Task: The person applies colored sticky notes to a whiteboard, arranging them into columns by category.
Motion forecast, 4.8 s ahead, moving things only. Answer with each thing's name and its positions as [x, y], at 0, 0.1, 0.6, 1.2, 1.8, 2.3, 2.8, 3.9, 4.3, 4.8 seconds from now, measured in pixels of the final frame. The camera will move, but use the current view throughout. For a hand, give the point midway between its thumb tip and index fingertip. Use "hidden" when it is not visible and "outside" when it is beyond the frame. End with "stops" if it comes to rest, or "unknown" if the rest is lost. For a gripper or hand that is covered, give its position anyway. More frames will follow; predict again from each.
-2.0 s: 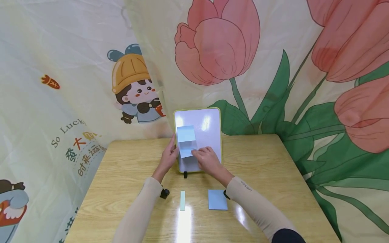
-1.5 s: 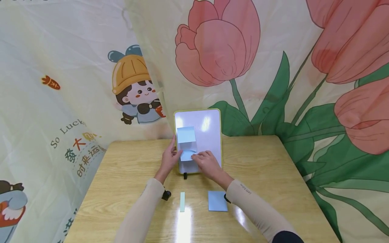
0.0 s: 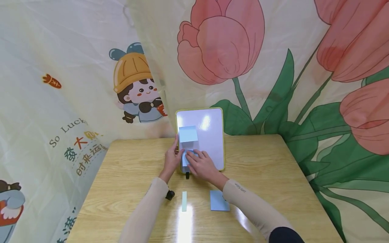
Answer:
left hand: [179, 142] [179, 142] [179, 142] [179, 142] [178, 142] [178, 142] [178, 142] [169, 156] [164, 166] unknown
right hand: [185, 161] [185, 161] [188, 160] [192, 160] [196, 161] [193, 161] [197, 161] [232, 165] [246, 168] [249, 172]

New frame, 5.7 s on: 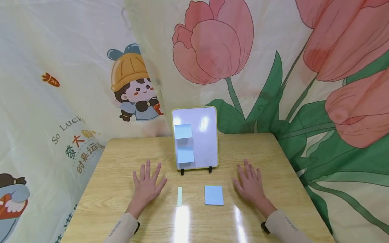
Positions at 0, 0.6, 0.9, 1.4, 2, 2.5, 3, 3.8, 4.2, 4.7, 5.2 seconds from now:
pale green sticky strip: [179, 196] [179, 196] [179, 196] [179, 196] [179, 196] [179, 196] [179, 194] [179, 190] [180, 185] [185, 174] [197, 173]
left hand: [161, 173] [162, 172] [162, 172] [163, 178] [163, 182] [170, 196] [180, 209] stops
right hand: [234, 173] [198, 181] [182, 193] [177, 205] [179, 206] [178, 200] [177, 197] [176, 185] [179, 179] [185, 173] [196, 171]

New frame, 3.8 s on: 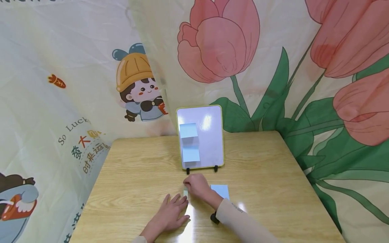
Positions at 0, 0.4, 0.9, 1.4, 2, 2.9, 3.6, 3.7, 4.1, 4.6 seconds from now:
pale green sticky strip: [185, 190] [186, 185] [191, 173] [203, 172] [208, 150] [206, 124] [206, 127] stops
left hand: [187, 210] [188, 210] [187, 210] [188, 209] [188, 208] [188, 209] [188, 208] [189, 207] [193, 170] [204, 134]
right hand: [182, 184] [185, 178] [191, 173] [202, 170] [208, 150] [206, 125] [205, 134] stops

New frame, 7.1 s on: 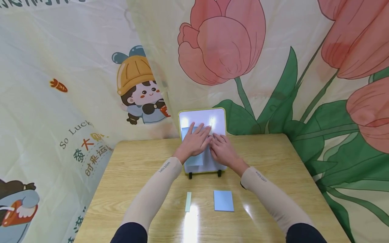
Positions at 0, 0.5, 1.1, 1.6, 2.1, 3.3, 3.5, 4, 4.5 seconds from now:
left hand: [210, 133] [214, 132] [211, 134] [192, 145] [165, 172] unknown
right hand: [208, 144] [211, 149] [213, 157] [231, 159] [243, 167] [250, 179] [250, 179] [247, 180] [213, 186]

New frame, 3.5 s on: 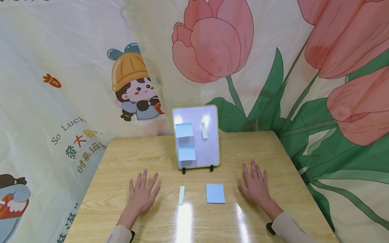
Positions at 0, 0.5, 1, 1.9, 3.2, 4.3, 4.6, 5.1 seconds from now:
pale green sticky strip: [181, 195] [181, 195] [181, 195] [181, 195] [180, 197] [181, 191] [182, 184] [184, 177]
right hand: [240, 172] [237, 173] [206, 179] [178, 204] [180, 197] [179, 186] [181, 180] [183, 178]

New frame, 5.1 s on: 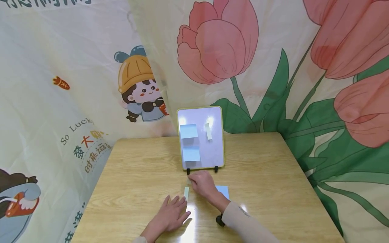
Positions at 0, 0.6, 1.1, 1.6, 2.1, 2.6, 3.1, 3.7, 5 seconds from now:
pale green sticky strip: [189, 178] [211, 175] [229, 170] [236, 166] [227, 158] [216, 152] [209, 147] [210, 144] [213, 151]
right hand: [188, 179] [211, 174] [229, 171] [235, 167] [227, 159] [217, 152] [210, 148] [211, 147] [210, 157]

